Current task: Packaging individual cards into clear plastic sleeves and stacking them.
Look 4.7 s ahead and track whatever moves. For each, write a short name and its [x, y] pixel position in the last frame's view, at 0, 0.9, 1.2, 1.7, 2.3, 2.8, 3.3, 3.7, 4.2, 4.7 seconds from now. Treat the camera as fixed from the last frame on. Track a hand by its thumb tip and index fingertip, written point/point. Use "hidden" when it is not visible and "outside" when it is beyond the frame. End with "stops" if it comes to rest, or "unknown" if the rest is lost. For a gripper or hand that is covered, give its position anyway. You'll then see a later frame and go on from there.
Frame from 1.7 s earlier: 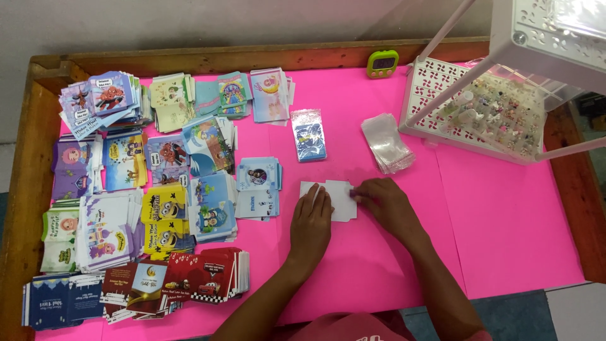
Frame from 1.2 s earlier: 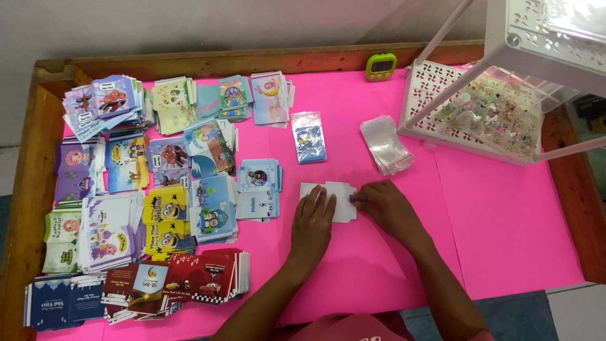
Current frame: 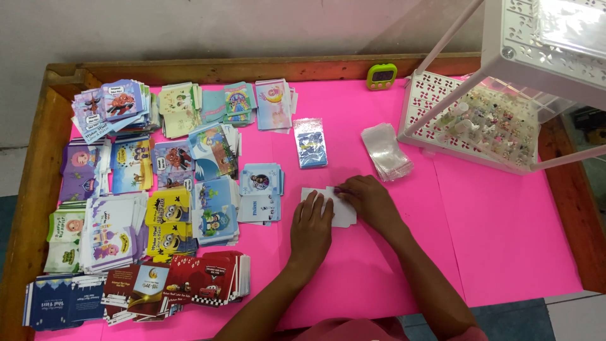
small purple glue stick: [339, 191] [351, 224] [350, 196] [342, 191] [353, 202] [355, 199] [350, 195] [333, 189] [334, 191] [350, 224]
right hand: [340, 196]/[339, 190] [354, 231]/[351, 224] [353, 201]/[351, 195] [343, 196]/[342, 190] [356, 208]/[353, 201] [360, 207]/[358, 201] [353, 200]/[350, 195] [336, 195]/[334, 189] [336, 194]/[335, 189] [357, 229]/[352, 225]

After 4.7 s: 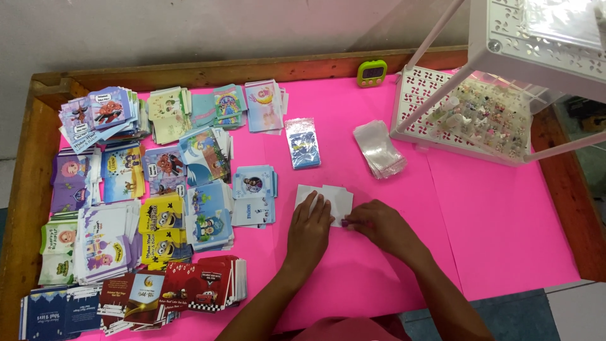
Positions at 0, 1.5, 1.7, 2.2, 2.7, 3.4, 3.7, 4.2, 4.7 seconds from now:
small purple glue stick: [346, 223] [326, 189] [333, 191] [347, 215] [348, 216] [334, 189] [345, 214] [348, 203] [371, 201]
right hand: [352, 227]/[347, 223] [329, 194]/[327, 189] [334, 195]/[333, 190] [352, 221]/[348, 215] [355, 223]/[350, 216] [336, 193]/[334, 188] [349, 221]/[345, 215] [351, 209]/[349, 204] [373, 209]/[372, 196]

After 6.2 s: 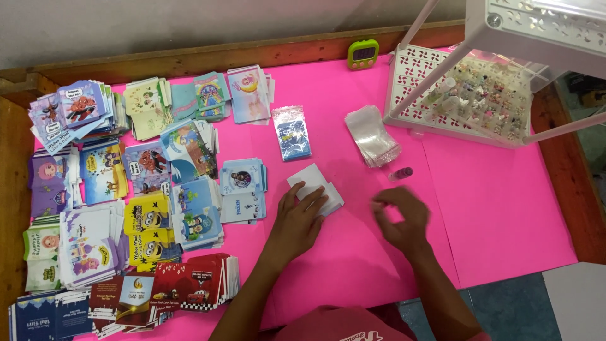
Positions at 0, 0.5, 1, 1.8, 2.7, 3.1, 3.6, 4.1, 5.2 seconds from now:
left hand: [321, 217]/[326, 198] [304, 221]/[321, 202] [303, 221]/[320, 202] [304, 217]/[322, 201] [310, 215]/[316, 191] [318, 216]/[315, 192] [330, 214]/[321, 198] [334, 202]/[328, 184] [328, 200]/[328, 183]
right hand: [370, 206]/[374, 199] [318, 220]/[327, 232] [322, 220]/[332, 230] [317, 224]/[324, 233] [334, 211]/[342, 202] [335, 205]/[338, 197] [343, 186]/[339, 179] [349, 191]/[341, 187] [336, 183]/[342, 194]

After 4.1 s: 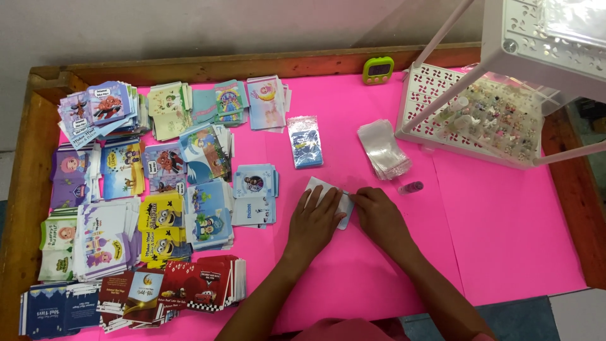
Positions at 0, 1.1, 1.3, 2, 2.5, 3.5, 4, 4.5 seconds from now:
light blue Frozen card envelope with white inside: [330, 201] [326, 200] [328, 200] [334, 215] [337, 228] [335, 232] [336, 229] [328, 236]
left hand: [344, 213]/[339, 194] [338, 210]/[339, 193] [338, 210]/[339, 194] [340, 217]/[334, 200] [330, 209]/[328, 205] [325, 217]/[322, 222] [330, 210]/[329, 209] [325, 206]/[326, 205]
right hand: [359, 203]/[352, 198] [346, 194]/[352, 205] [354, 198]/[358, 209] [347, 206]/[349, 199] [338, 200]/[338, 192] [339, 201]/[335, 205] [340, 200]/[336, 202] [333, 209]/[330, 209]

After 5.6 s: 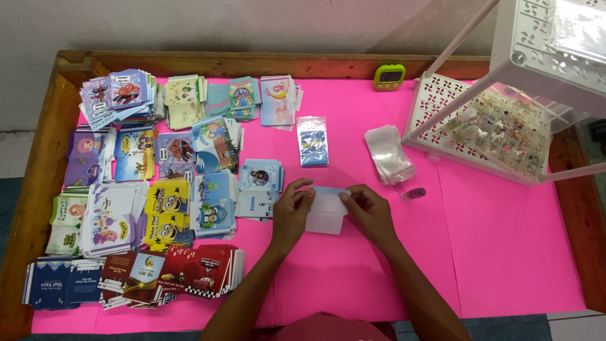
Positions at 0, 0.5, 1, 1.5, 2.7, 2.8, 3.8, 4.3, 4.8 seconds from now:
light blue Frozen card envelope with white inside: [327, 209] [324, 193] [335, 190] [338, 190] [339, 189] [337, 188] [330, 216] [330, 227] [338, 214]
left hand: [310, 192]/[312, 185] [306, 191]/[309, 184] [316, 199]/[324, 191] [326, 202]/[324, 192] [323, 202]/[326, 194] [321, 200]/[323, 193] [332, 203]/[327, 199] [327, 203]/[328, 207] [317, 196]/[318, 199]
right hand: [343, 196]/[342, 195] [348, 199]/[339, 189] [343, 198]/[345, 193] [344, 199]/[363, 175] [342, 205]/[361, 178] [346, 202]/[365, 177] [336, 205]/[331, 208] [337, 214]/[337, 222] [341, 201]/[334, 215]

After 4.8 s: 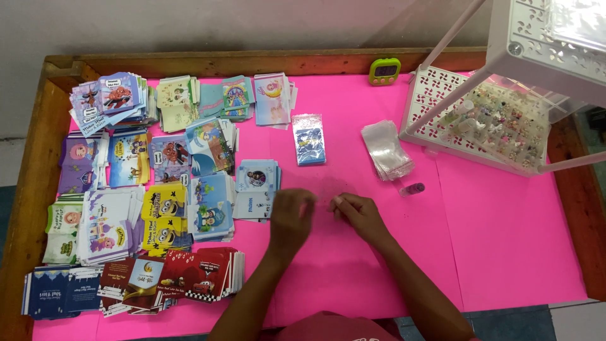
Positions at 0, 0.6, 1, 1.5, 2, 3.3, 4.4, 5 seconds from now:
light blue Frozen card envelope with white inside: [335, 212] [327, 215] [332, 225] [314, 202] [334, 192] [335, 205] [322, 210] [331, 208]
clear plastic sleeve: hidden hidden hidden hidden hidden [384, 144] [315, 189] [294, 182]
left hand: [313, 195]/[314, 198] [320, 198]/[316, 191] [327, 205]/[325, 208] [297, 187]/[300, 192] [323, 201]/[321, 199] [319, 205]/[318, 197] [316, 193]/[313, 186] [298, 188]/[296, 179]
right hand: [338, 199]/[332, 213] [333, 204]/[327, 204] [332, 208]/[329, 212] [338, 201]/[336, 194] [341, 191]/[342, 187] [358, 167]/[378, 151] [315, 215]/[313, 193] [326, 212]/[333, 193]

